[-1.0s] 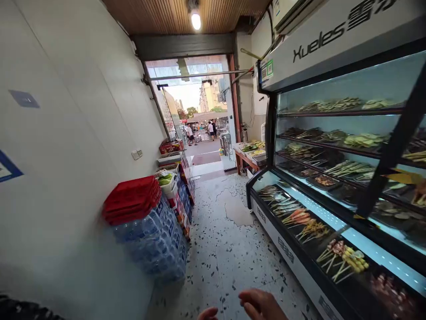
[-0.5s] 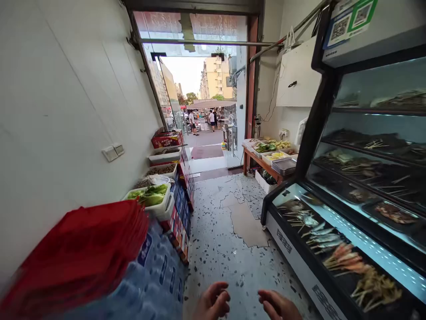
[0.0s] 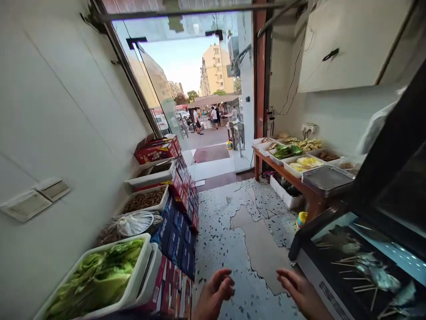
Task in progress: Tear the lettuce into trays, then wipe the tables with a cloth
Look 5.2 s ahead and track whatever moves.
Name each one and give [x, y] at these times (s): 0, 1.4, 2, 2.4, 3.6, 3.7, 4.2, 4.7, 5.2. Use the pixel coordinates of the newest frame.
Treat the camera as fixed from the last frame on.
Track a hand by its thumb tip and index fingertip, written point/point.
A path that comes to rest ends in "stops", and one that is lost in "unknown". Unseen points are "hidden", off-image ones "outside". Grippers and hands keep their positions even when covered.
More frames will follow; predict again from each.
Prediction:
left hand: [227, 277]/[230, 275] [207, 137]/[208, 140] [210, 128]/[212, 129] [211, 125]/[212, 126] [227, 120]/[228, 120] [229, 120]/[230, 119] [236, 119]/[237, 119] [238, 113]/[238, 114] [233, 108]/[233, 109]
right hand: [277, 275]/[271, 275] [213, 130]/[212, 130] [215, 129]/[216, 129] [215, 124]/[215, 123] [229, 118]/[230, 119] [230, 118]/[231, 119] [231, 117]/[231, 118] [231, 116]/[232, 117] [232, 113]/[233, 115]

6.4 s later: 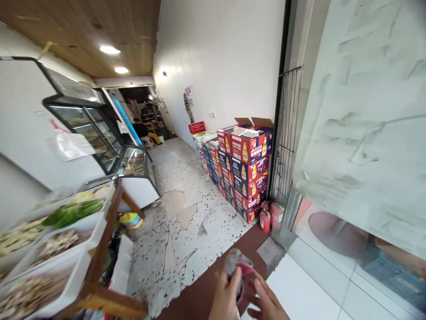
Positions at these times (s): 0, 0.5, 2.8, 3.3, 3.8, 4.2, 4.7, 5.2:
red and grey cloth: [239, 269] [211, 168] [157, 126] [162, 120] [164, 121] [167, 118] stops
left hand: [240, 267]/[242, 260] [211, 184]/[214, 185] [158, 133]/[161, 134] unknown
right hand: [256, 277]/[244, 269] [224, 184]/[225, 188] [161, 130]/[160, 132] [166, 124]/[165, 126] [167, 124]/[166, 125] [171, 122]/[172, 124] [168, 121]/[168, 122] [166, 120]/[166, 121]

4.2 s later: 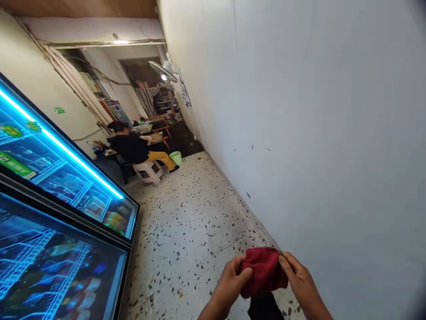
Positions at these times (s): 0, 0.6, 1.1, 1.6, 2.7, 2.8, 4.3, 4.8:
red and grey cloth: [264, 270] [204, 166] [197, 140] [185, 127] [179, 120] [177, 120] [168, 116] [164, 116]
left hand: [255, 265]/[257, 261] [205, 163]/[204, 165] [196, 136]/[198, 140] [185, 130]/[187, 132] [174, 120]/[175, 122] [173, 121]/[174, 123] [163, 116]/[164, 117] [163, 115]/[164, 117]
right hand: [277, 256]/[271, 253] [210, 158]/[207, 162] [197, 136]/[196, 140] [186, 127]/[185, 127] [180, 118]/[180, 120] [178, 119]/[178, 120] [167, 116]/[168, 117] unknown

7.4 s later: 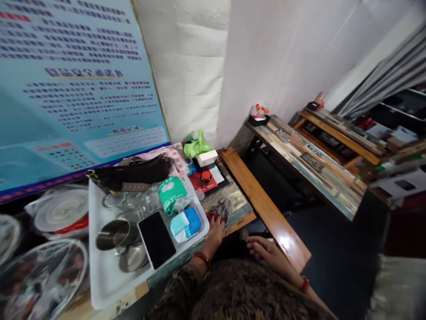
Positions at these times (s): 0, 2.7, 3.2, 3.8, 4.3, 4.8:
red and grey cloth: [220, 212] [219, 225] stops
small dark jar with red lid: [206, 178] [206, 178] [206, 178] [215, 183] [225, 190] [238, 199]
right hand: [254, 243]/[248, 242] [228, 179]/[227, 179] [234, 185]/[234, 185] [238, 179]/[235, 176] [228, 163]/[223, 154] [227, 163]/[222, 157]

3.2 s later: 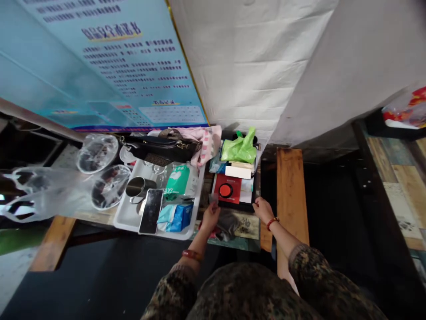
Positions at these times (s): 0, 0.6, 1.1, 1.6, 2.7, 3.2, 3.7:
small dark jar with red lid: [226, 190] [226, 193] [224, 215] [236, 234] [242, 242] stops
left hand: [218, 208]/[218, 202] [231, 199]/[223, 184] [231, 220]/[221, 203] [239, 243]/[236, 222] [225, 247]/[225, 218] [226, 236]/[218, 208] [226, 228]/[219, 203]
right hand: [255, 204]/[254, 204] [259, 206]/[260, 198] [249, 184]/[248, 169] [249, 183]/[246, 171] [247, 165]/[244, 148] [246, 166]/[245, 153] [243, 167]/[240, 152]

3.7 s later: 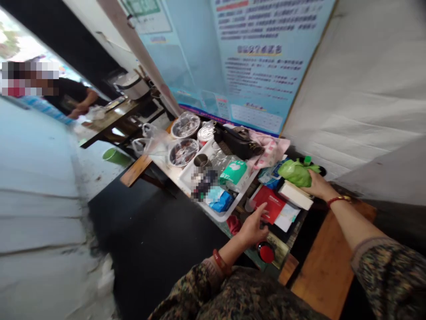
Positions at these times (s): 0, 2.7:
left hand: [262, 230]/[265, 204] outside
right hand: [296, 185]/[299, 170] outside

